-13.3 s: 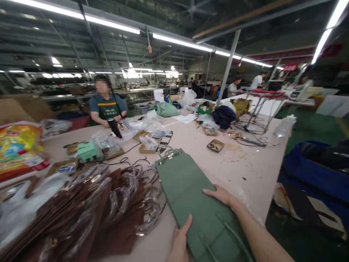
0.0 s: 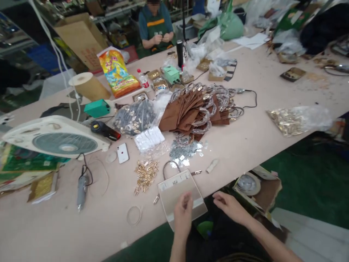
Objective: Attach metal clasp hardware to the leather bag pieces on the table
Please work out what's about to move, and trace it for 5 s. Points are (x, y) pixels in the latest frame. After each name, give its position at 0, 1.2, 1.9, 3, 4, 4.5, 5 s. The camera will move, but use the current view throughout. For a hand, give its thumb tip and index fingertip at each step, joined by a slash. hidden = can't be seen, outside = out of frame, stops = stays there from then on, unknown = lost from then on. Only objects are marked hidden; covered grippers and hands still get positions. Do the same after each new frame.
beige bag panel with metal clasps: (181, 198) (181, 198) (183, 195) (208, 191) (213, 188) stops
tape-wrapped pressing tool: (212, 166) (212, 166) (212, 166) (214, 175) (204, 176) (194, 181) (207, 177)
left hand: (189, 198)/(189, 195) (199, 197)/(199, 196) (170, 201)/(161, 194) (202, 191)/(192, 183) (192, 184)/(191, 176) stops
right hand: (215, 201)/(213, 199) (205, 191)/(205, 188) (211, 184)/(207, 177) (216, 175)/(212, 174) (202, 180)/(200, 177) (193, 190)/(190, 182) (205, 187)/(204, 178)

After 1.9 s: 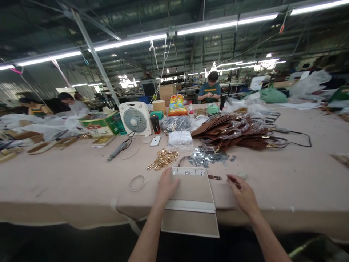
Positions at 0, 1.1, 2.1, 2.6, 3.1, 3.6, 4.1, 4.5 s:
beige bag panel with metal clasps: (190, 200) (225, 207) (233, 210) (233, 209) (230, 209) stops
tape-wrapped pressing tool: (241, 178) (234, 169) (223, 169) (210, 172) (226, 170) (222, 169) (210, 169) (211, 170)
left hand: (177, 180)/(172, 169) (216, 189)/(206, 174) (206, 180)/(207, 173) stops
right hand: (230, 182)/(226, 176) (237, 157)/(232, 160) (219, 164)/(217, 165) (206, 172)/(205, 167) (220, 170)/(222, 167) (220, 156)/(221, 160) (209, 151)/(209, 158) (209, 152)/(210, 159)

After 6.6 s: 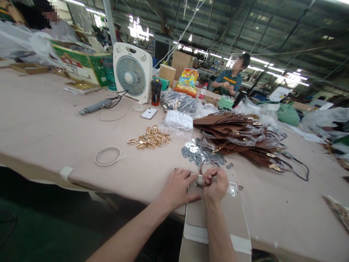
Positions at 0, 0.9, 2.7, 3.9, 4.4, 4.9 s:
beige bag panel with metal clasps: (213, 222) (208, 218) (193, 217) stops
tape-wrapped pressing tool: (206, 180) (202, 171) hidden hidden hidden hidden
left hand: (201, 199)/(200, 178) (200, 198)/(197, 177) (183, 180)/(186, 167) (53, 175)/(57, 170) (45, 185)/(53, 183) (136, 188)/(143, 180)
right hand: (222, 169)/(214, 177) (212, 162)/(207, 176) (214, 205)/(216, 193) unknown

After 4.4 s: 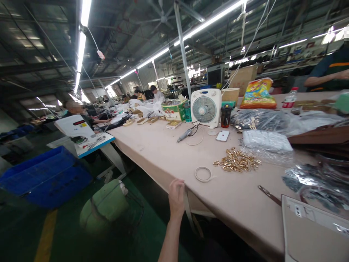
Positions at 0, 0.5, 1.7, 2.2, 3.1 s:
left hand: (182, 184)/(183, 185) (249, 206)/(251, 200) (322, 245)/(330, 253) (315, 241)/(320, 249) (315, 240)/(318, 247)

